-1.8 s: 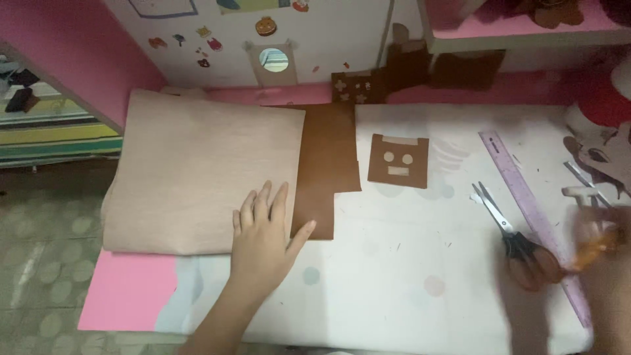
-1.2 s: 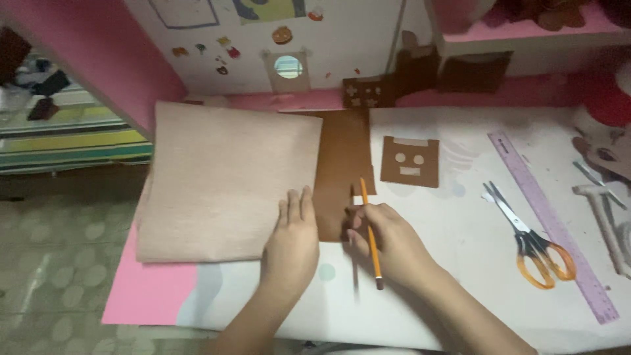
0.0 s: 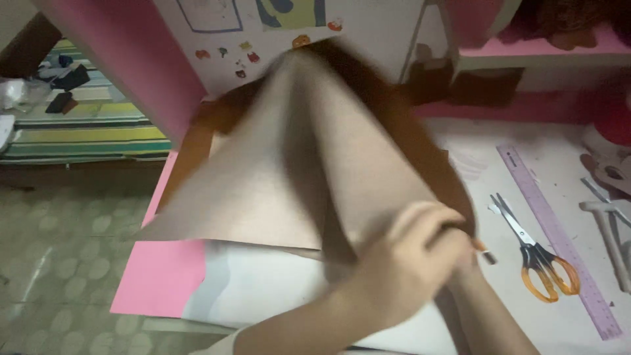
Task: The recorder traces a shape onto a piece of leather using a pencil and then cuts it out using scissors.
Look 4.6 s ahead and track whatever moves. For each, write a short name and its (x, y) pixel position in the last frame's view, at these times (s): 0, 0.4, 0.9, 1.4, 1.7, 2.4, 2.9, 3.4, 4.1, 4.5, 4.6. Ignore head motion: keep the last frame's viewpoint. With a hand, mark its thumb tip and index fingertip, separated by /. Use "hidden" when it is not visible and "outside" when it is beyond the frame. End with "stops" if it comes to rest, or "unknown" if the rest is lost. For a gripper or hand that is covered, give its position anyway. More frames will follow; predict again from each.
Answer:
orange pencil: (475, 244) (559, 237) (612, 274) (573, 279) (584, 296) (443, 267) (450, 235) (438, 254) (447, 249) (446, 255) (452, 254)
large brown leather sheet with beige backing: (301, 168) (327, 191) (324, 184) stops
left hand: (455, 254)/(459, 253) (441, 317)/(444, 316) (375, 225)/(380, 213) (382, 273)/(380, 227) (368, 267)/(382, 255) (356, 244)/(365, 218) (357, 256)/(367, 221) (361, 249)/(372, 220) stops
right hand: (442, 213)/(439, 207) (522, 237)/(530, 212) (579, 239)/(578, 244) (538, 274)/(551, 265) (559, 268)/(558, 274) (389, 235)/(403, 233) (409, 195)/(412, 203) (389, 225)/(400, 226) (389, 222)/(395, 217) (390, 226)/(397, 224) (393, 226)/(399, 222)

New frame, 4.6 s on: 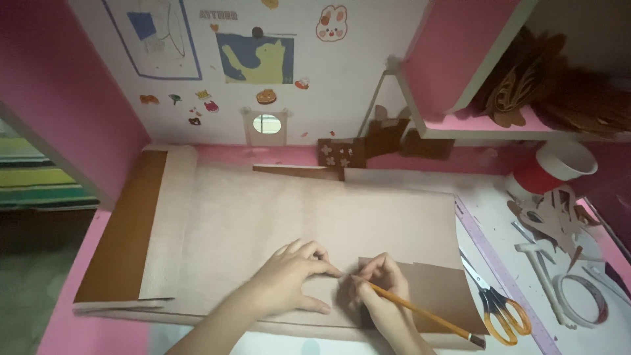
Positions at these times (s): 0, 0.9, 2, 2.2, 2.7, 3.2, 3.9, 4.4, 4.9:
orange pencil: (418, 311) (408, 308) (413, 316) (415, 312) (440, 293) (426, 323) (417, 320) (422, 324) (437, 309)
right hand: (359, 284)/(365, 280) (343, 276)/(353, 298) (347, 291)/(359, 307) (351, 291)/(361, 307) (381, 275)/(402, 289) (355, 295)/(366, 312) (351, 291)/(363, 309) (355, 295)/(367, 314) (375, 281)/(386, 298)

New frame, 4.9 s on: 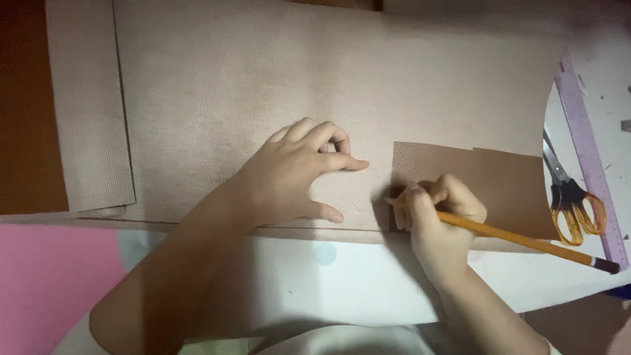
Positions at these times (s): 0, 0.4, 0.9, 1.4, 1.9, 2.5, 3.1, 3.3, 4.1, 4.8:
orange pencil: (504, 235) (482, 238) (482, 247) (479, 250) (480, 256) (462, 217) (452, 221) (450, 234) (460, 261) (492, 212)
right hand: (413, 188)/(427, 213) (391, 200)/(404, 222) (394, 198)/(405, 224) (391, 199)/(401, 226) (392, 196)/(396, 226) (381, 182)/(399, 181) (365, 184)/(383, 203) (367, 184)/(388, 208) (381, 204)/(401, 226) (399, 169)/(417, 190)

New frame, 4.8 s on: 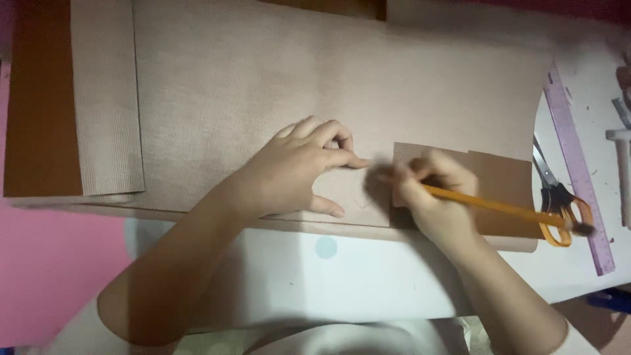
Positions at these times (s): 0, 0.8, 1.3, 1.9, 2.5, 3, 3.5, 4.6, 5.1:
orange pencil: (487, 204) (451, 232) (530, 203) outside (616, 197) stops
orange-handled scissors: (553, 189) (553, 189) (553, 189) (553, 189) (553, 189) (625, 208) (533, 207) (464, 168) (435, 156)
left hand: (341, 220)/(362, 165) (342, 220)/(362, 164) (340, 220)/(362, 163) (353, 226)/(356, 193) (321, 161)/(326, 151) (369, 235)/(361, 205) (364, 219)/(367, 216) (356, 224)/(363, 225) (352, 230)/(355, 236)
right hand: (398, 170)/(416, 189) (364, 201)/(385, 220) (457, 161)/(479, 179) outside (550, 236)/(571, 224) (529, 227)/(537, 219) (532, 248)/(544, 236) (472, 189)/(468, 197) (438, 171)/(463, 175)

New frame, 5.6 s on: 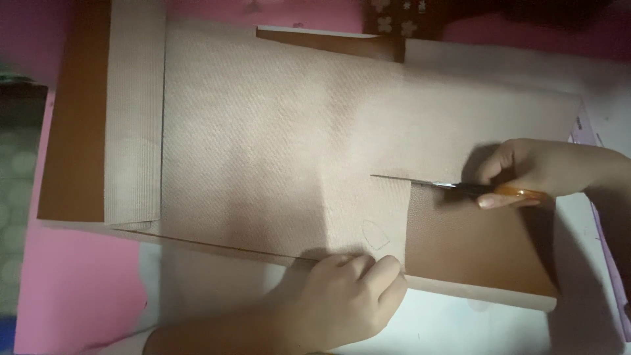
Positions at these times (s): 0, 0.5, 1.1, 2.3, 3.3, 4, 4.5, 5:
orange-handled scissors: (461, 187) (454, 185) (446, 183) (470, 323) (386, 332) (386, 325) (365, 300) (368, 299)
large brown leather sheet with beige backing: (311, 158) (310, 159) (309, 159) (329, 157) (348, 161) stops
left hand: (387, 278)/(385, 281) (382, 276)/(377, 287) (388, 273)/(385, 284) (397, 205)/(419, 173) (428, 214)/(430, 204) (433, 210)/(438, 196) (430, 210)/(434, 199) (424, 208)/(430, 195)
right hand: (479, 208)/(509, 212) (469, 208)/(495, 211) (464, 207)/(492, 207) outside/(466, 334) outside outside (352, 327)/(342, 349) (355, 325)/(346, 348)

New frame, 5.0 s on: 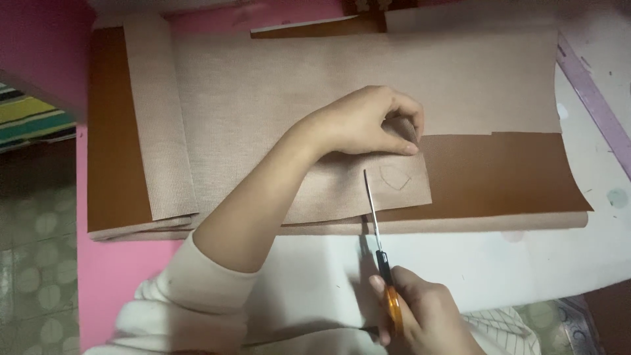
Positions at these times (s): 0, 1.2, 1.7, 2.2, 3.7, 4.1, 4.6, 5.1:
orange-handled scissors: (382, 256) (380, 238) (379, 227) (377, 210) (403, 239) outside outside outside
large brown leather sheet with beige backing: (332, 128) (333, 129) (331, 129) (329, 127) (336, 148) (336, 148) (350, 155) (311, 111)
small leather rectangle with traced shape: hidden hidden hidden hidden (424, 129) (498, 208) outside outside
left hand: (410, 155)/(412, 144) (415, 153)/(415, 139) (413, 152)/(414, 139) (413, 152)/(415, 136) (418, 108)/(414, 89) (479, 192)/(493, 167) (464, 219)/(487, 185) (332, 185)/(341, 173)
right hand: (374, 280)/(371, 305) (367, 256)/(370, 292) (366, 243)/(366, 278) (365, 223)/(367, 265) (401, 257)/(410, 297) (550, 254)/(563, 227) outside outside

